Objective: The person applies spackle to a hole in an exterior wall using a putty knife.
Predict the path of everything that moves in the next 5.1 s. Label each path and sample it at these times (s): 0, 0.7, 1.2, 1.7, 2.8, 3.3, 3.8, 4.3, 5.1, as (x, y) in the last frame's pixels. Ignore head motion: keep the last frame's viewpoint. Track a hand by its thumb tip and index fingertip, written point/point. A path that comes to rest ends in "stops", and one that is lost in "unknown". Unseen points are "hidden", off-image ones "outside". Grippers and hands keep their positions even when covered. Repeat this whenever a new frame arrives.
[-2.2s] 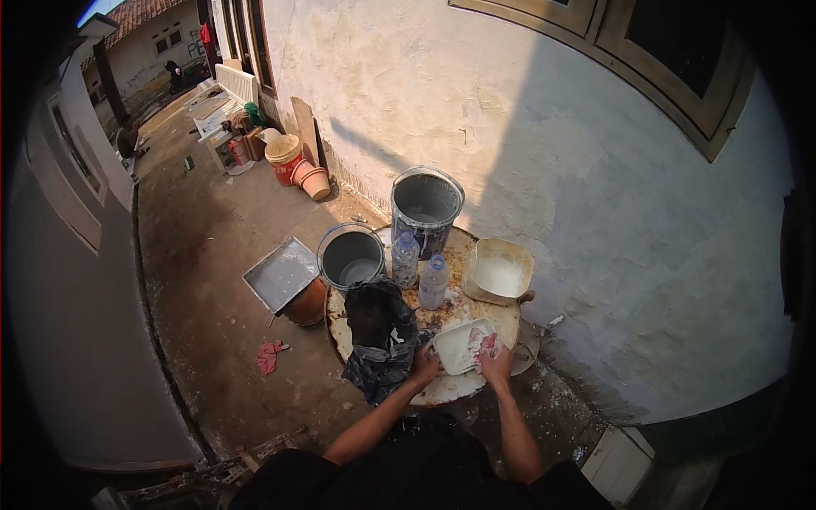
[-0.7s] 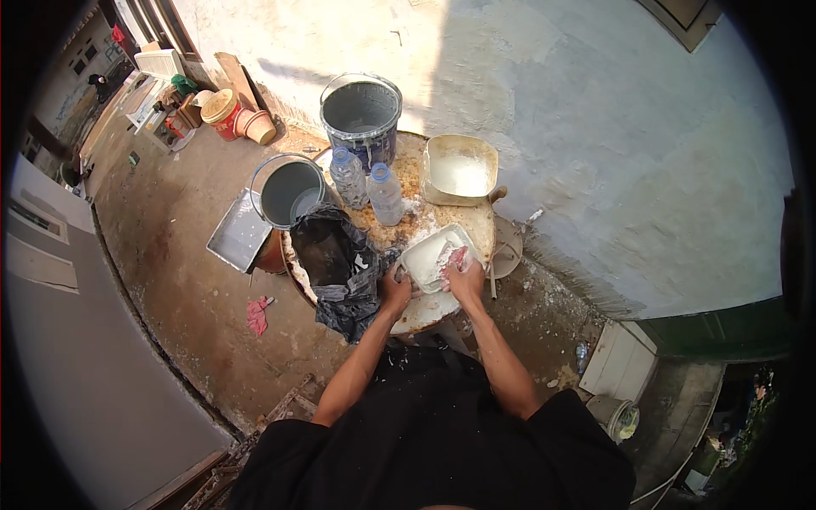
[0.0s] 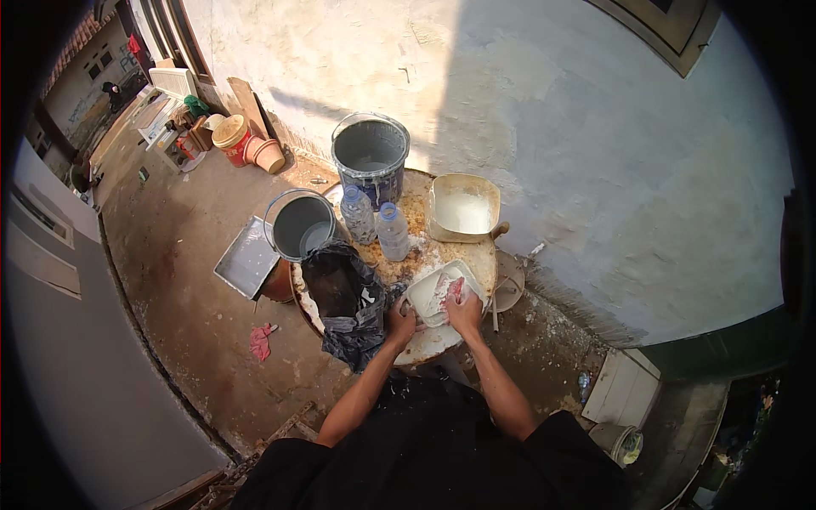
red putty knife: (453, 291) (454, 290) (475, 284) (473, 267) (441, 283) (438, 294) (430, 285) (439, 301) (437, 298)
right hand: (457, 294)/(460, 291) (456, 294)/(458, 293) (470, 291)/(472, 294) (483, 275)/(485, 267) (455, 288)/(446, 283) (457, 299)/(442, 300) (449, 285)/(441, 283) (453, 307)/(444, 305) (453, 299)/(445, 298)

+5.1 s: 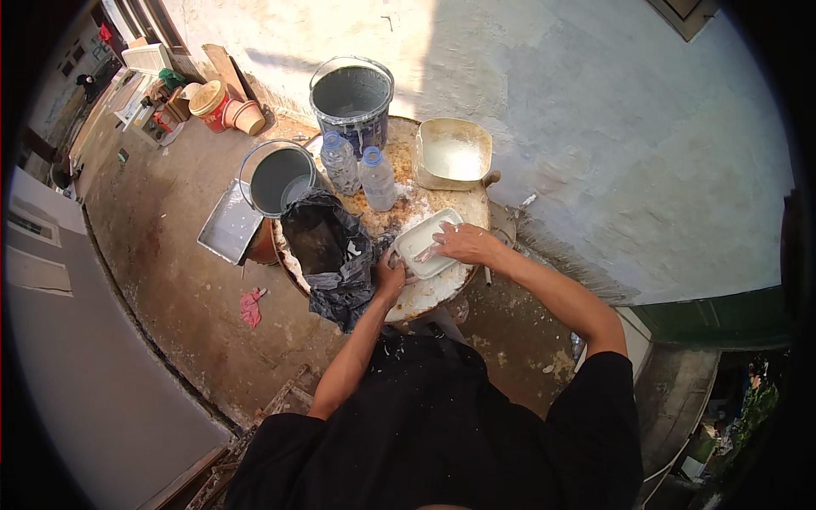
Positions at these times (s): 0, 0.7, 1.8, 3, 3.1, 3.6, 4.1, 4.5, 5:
white rectangular spackle tray: (431, 244) (432, 243) (434, 244) (429, 263) (418, 270) (344, 322) (268, 356) (211, 353) (161, 307)
red putty knife: (428, 251) (439, 242) (454, 262) (463, 256) (456, 260) (378, 298) (281, 328) (213, 324) (161, 289)
left hand: (402, 258)/(400, 245) (402, 258)/(400, 245) (414, 232)/(408, 227) (388, 251)/(415, 246) (380, 263)/(408, 253) (302, 320)/(331, 295) (235, 366)/(251, 332) (189, 369)/(196, 333) (142, 323)/(155, 294)
right hand: (446, 251)/(437, 250) (461, 249)/(452, 246) (457, 266)/(454, 262) (472, 256)/(460, 252) (465, 261)/(452, 258) (388, 299)/(376, 296) (285, 324)/(289, 329) (212, 320)/(220, 319) (160, 285)/(163, 289)

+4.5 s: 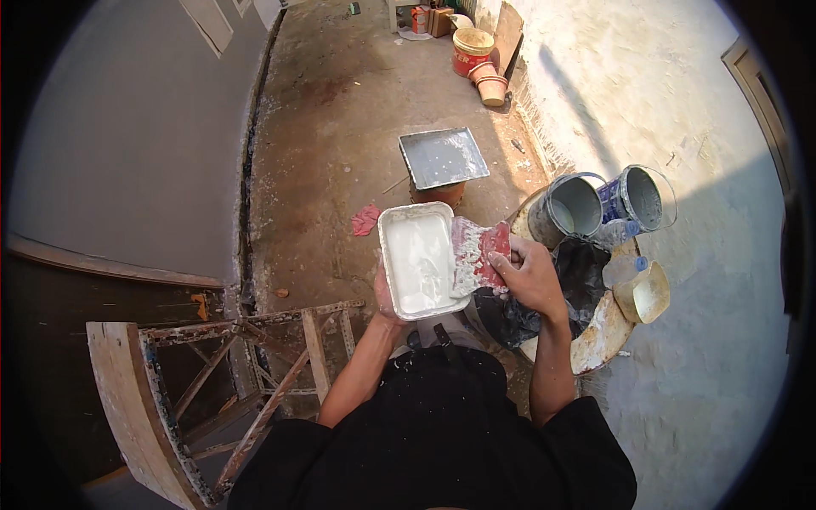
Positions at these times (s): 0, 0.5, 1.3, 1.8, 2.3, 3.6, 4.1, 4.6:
white rectangular spackle tray: (422, 261) (377, 165) (380, 56) (381, 18) (446, 16) (583, 83) (626, 125) (642, 143)
red putty knife: (483, 256) (411, 158) (376, 45) (387, 17) (446, 10) (591, 75) (640, 122) (652, 142)
left hand: (380, 250)/(421, 231) (340, 155)/(377, 148) unknown
right hand: (494, 256)/(492, 259) (416, 156)/(412, 160) (380, 44)/(378, 48) (389, 17)/(389, 21) (448, 11)/(448, 13) (590, 74)/(590, 76) (638, 119)/(635, 122) (651, 140)/(649, 144)

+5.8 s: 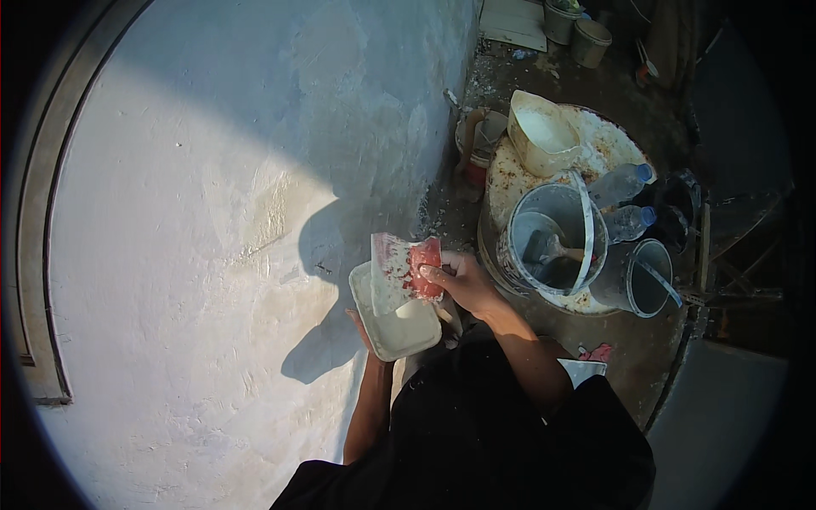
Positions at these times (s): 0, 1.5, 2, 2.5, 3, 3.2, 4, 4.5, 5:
white rectangular spackle tray: (395, 310) hidden hidden hidden hidden hidden hidden hidden (374, 326)
red putty knife: (412, 269) (410, 134) (407, 128) (383, 118) (345, 120) (392, 132) (399, 128) (395, 124) (381, 119)
right hand: (420, 275)/(416, 274) (411, 136)/(411, 138) (408, 129)/(407, 132) (385, 119)/(386, 119) (341, 130)/(347, 132) (398, 141)/(401, 138) (401, 134)/(399, 127) (396, 131)/(394, 124) (381, 125)/(377, 119)

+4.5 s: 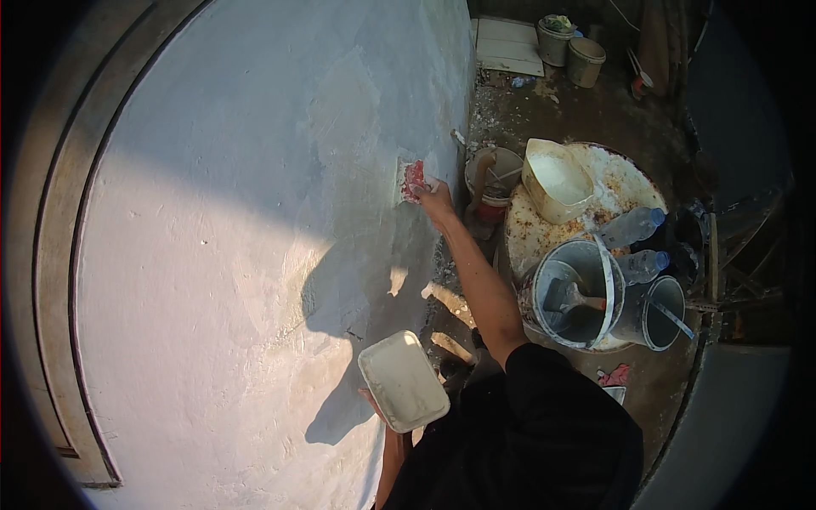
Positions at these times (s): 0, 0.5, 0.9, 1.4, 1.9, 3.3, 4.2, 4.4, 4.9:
white rectangular spackle tray: hidden (404, 385) (395, 391) (399, 389) (396, 389) (389, 399) (388, 418) (387, 424) hidden
red putty knife: (411, 180) (398, 179) (360, 224) (435, 189) (414, 183) (349, 244) (310, 309) (272, 343) (369, 288)
right hand: (412, 188)/(410, 179) (398, 186)/(394, 178) (376, 243)/(377, 232) (434, 198)/(432, 193) (419, 188)/(418, 182) (371, 257)/(371, 251) (307, 329)/(312, 323) (280, 373)/(282, 361) (372, 306)/(369, 287)

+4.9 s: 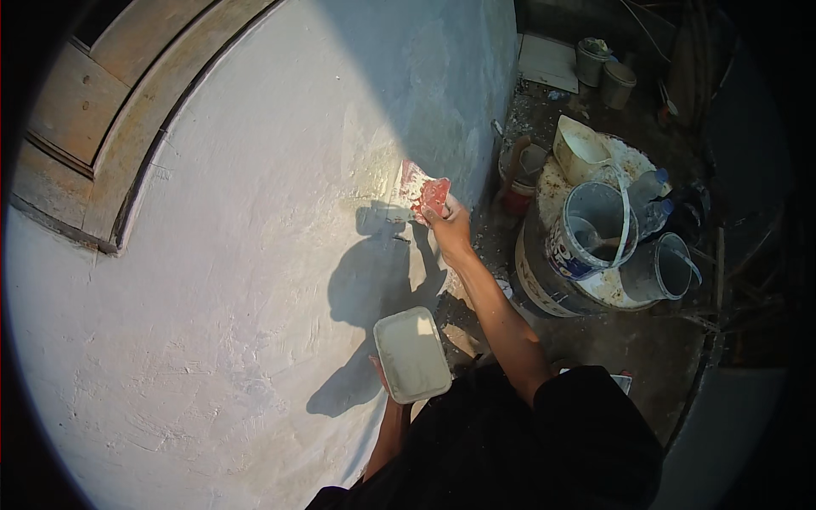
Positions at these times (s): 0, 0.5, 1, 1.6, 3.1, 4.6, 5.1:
white rectangular spackle tray: hidden hidden hidden (402, 358) (400, 356) (403, 344) (440, 322)
red putty knife: (426, 193) (413, 189) (408, 190) (396, 193) (414, 192) (418, 272) (439, 317)
right hand: (426, 208)/(425, 193) (410, 203)/(405, 188) (403, 205)/(398, 189) (391, 210)/(384, 196) (406, 207)/(404, 199) (421, 290)/(416, 286) (440, 324)/(446, 317)

